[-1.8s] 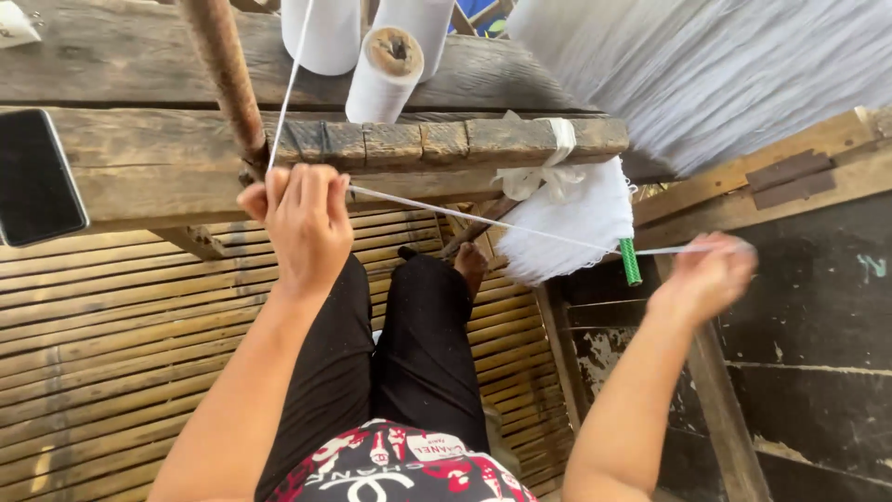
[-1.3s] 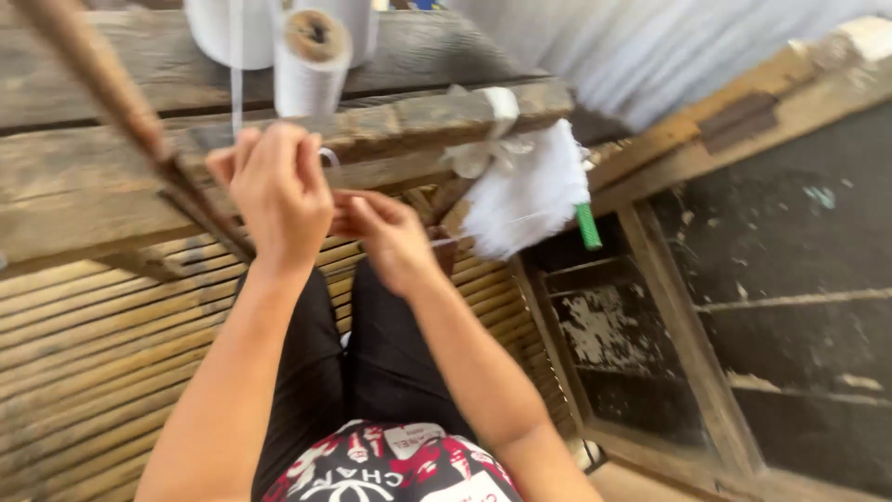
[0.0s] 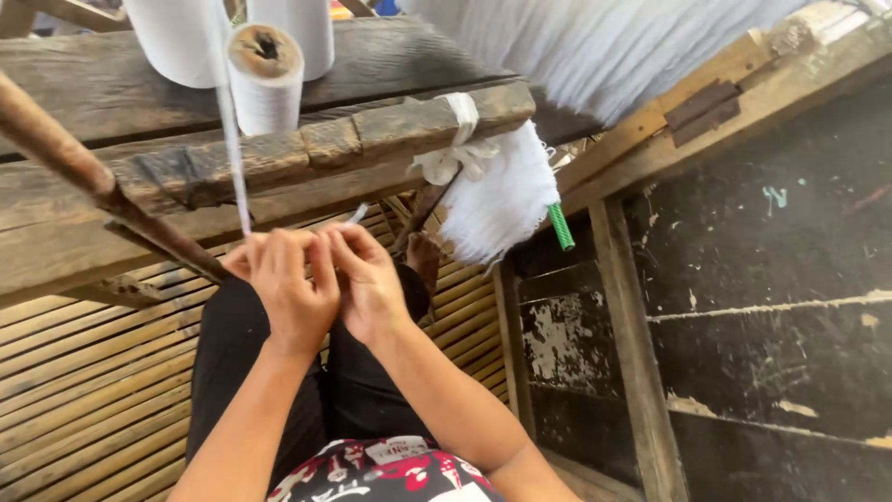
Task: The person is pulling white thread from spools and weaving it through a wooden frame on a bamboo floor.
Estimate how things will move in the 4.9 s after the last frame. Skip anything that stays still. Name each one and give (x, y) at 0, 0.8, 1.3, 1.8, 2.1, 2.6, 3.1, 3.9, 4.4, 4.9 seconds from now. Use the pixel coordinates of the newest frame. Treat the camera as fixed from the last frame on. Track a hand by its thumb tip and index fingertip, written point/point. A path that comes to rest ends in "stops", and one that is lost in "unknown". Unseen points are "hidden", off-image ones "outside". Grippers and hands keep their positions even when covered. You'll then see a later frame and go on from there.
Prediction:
white thread: (247, 230) (192, 119) (296, 248) (296, 167) (344, 267) (312, 170) (295, 235) (231, 223) (293, 217) (323, 187)
left hand: (318, 230)/(319, 251) (260, 148)/(256, 177) (250, 242)/(255, 255) (268, 146)/(266, 173) (324, 261)/(320, 274) (278, 139)/(273, 163) (243, 224)/(242, 239) (300, 238)/(301, 258) (346, 238)/(340, 249) (244, 172)/(245, 188)
right hand: (331, 234)/(327, 230) (349, 214)/(342, 218) (526, 249)/(541, 256) (349, 205)/(342, 208) (414, 264)/(422, 260) (381, 185)/(370, 203) (564, 239)/(561, 244) (415, 263)/(389, 253) (351, 242)/(348, 238) (633, 114)/(630, 125)

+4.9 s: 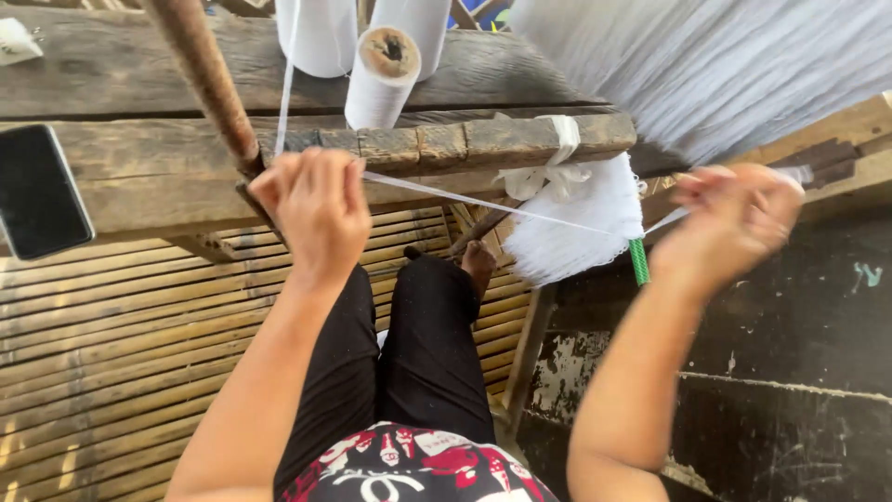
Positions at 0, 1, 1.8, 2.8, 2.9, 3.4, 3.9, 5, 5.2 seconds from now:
white thread: (418, 187) (424, 248) (348, 144) (353, 189) (358, 208) (404, 158) (376, 243) (427, 193) (411, 160)
left hand: (355, 161)/(351, 176) (414, 238)/(408, 251) (413, 166)/(404, 182) (414, 211)/(404, 226) (408, 241)/(403, 252) (378, 129)/(366, 148) (352, 229)/(347, 245) (359, 165)/(353, 185) (389, 130)/(380, 152)
right hand: (742, 167)/(739, 178) (470, 251)/(471, 250) (414, 196)/(401, 185) (414, 216)/(408, 212) (455, 250)/(454, 249) (463, 178)/(443, 178) (572, 280)/(574, 290) (758, 177)/(746, 188) (460, 185)/(445, 203)

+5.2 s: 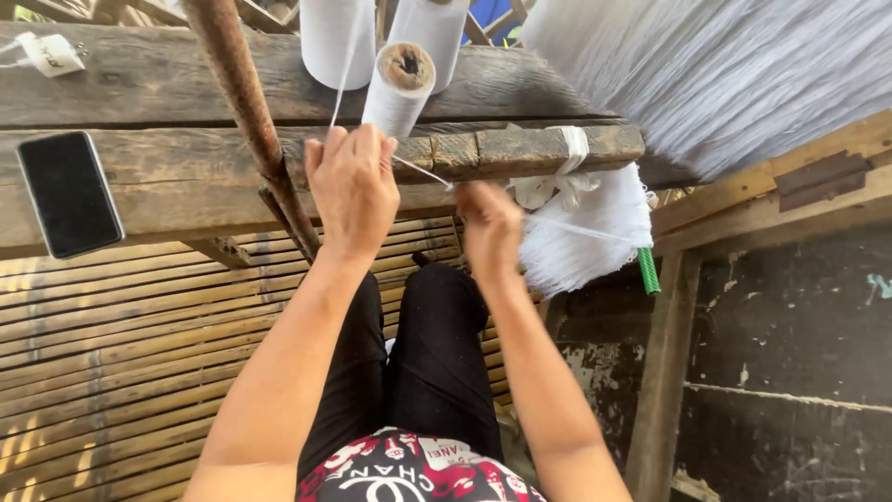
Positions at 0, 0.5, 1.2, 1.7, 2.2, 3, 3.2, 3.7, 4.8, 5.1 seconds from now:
white thread: (411, 165) (292, 203) (421, 264) (421, 164) (356, 132) (425, 165) (350, 139) (431, 207) (449, 270) (431, 203)
left hand: (389, 135)/(381, 157) (342, 236)/(339, 246) (409, 253)/(404, 266) (402, 134)/(389, 155) (415, 160)/(402, 179) (409, 136)/(391, 153) (412, 168)/(400, 183) (357, 177)/(346, 187) (437, 259)/(429, 275) (365, 178)/(355, 194)
right hand: (460, 190)/(444, 207) (562, 297)/(562, 297) (519, 279)/(529, 284) (453, 181)/(448, 192) (421, 208)/(409, 198) (463, 188)/(453, 196) (412, 208)/(402, 198) (765, 199)/(760, 214) (480, 272)/(483, 275) (747, 239)/(743, 247)

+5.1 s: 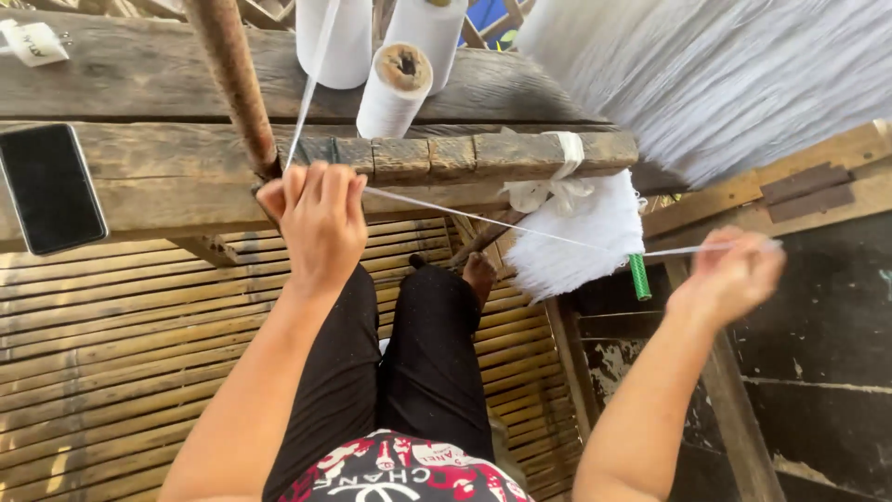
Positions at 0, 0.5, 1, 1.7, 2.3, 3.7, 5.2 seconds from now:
white thread: (425, 205) (358, 158) (326, 174) (431, 214) (373, 212) (430, 172) (391, 302)
left hand: (359, 178)/(348, 194) (419, 187)/(407, 205) (418, 200)/(409, 216) (357, 184)/(353, 204) (429, 243)/(417, 256) (397, 141)/(386, 161) (315, 306)/(312, 314)
right hand: (738, 248)/(734, 256) (415, 219)/(405, 208) (499, 268)/(489, 263) (784, 233)/(758, 239) (431, 245)/(426, 241) (685, 244)/(582, 186) (565, 355)/(575, 349)

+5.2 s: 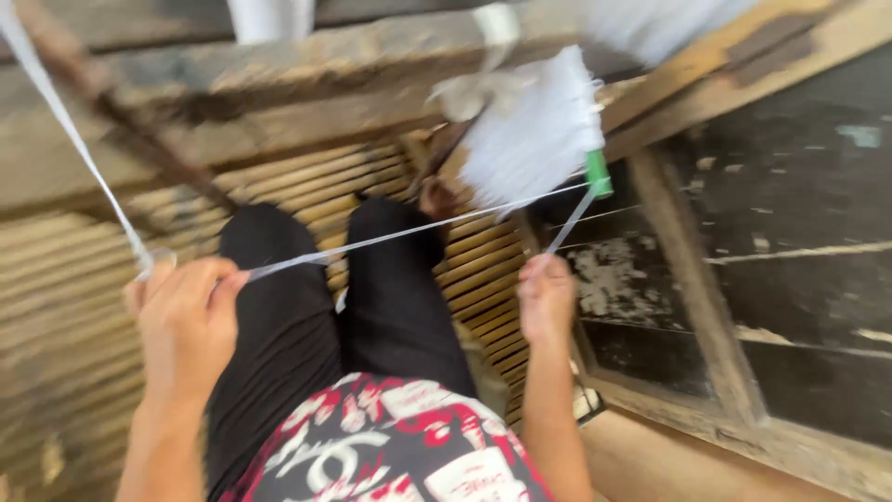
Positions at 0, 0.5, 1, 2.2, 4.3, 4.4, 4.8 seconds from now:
white thread: (328, 252) (351, 259) (269, 310) (339, 296) (310, 226) (294, 210) (296, 100)
left hand: (236, 273)/(235, 283) (244, 270)/(240, 286) (214, 328)/(212, 327) (265, 249)/(266, 247) unknown
right hand: (526, 272)/(535, 265) (830, 323)/(841, 325) (410, 302)/(406, 313) (567, 280)/(567, 277) (647, 152)/(666, 151) (709, 104)/(728, 105) (381, 109)/(357, 114)

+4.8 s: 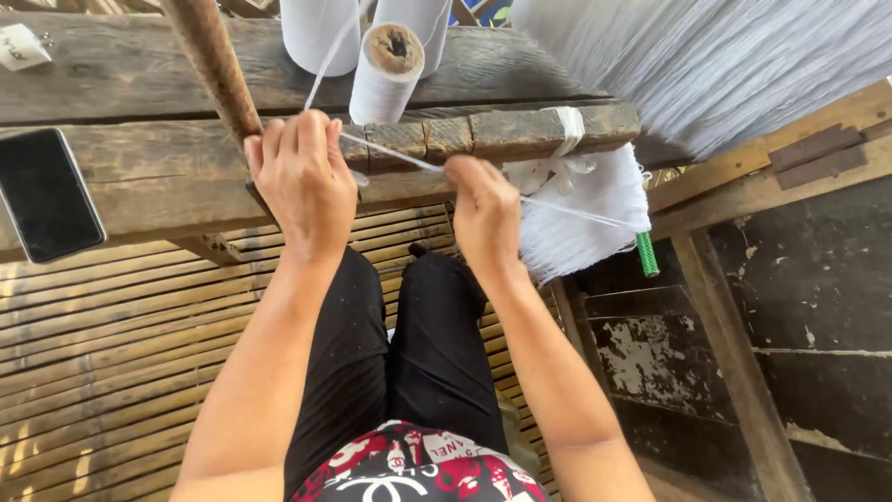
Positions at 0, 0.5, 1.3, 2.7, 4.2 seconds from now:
white thread: (397, 155) (369, 130) (440, 196) (317, 143) (330, 128)
left hand: (333, 121)/(329, 140) (353, 147)/(347, 162) (371, 172)/(360, 187) (388, 171)/(381, 193) (406, 141)/(396, 163)
right hand: (462, 168)/(443, 170) (406, 239)/(397, 236) (802, 190)/(808, 194) (391, 219)/(376, 206) (412, 202)/(400, 187)

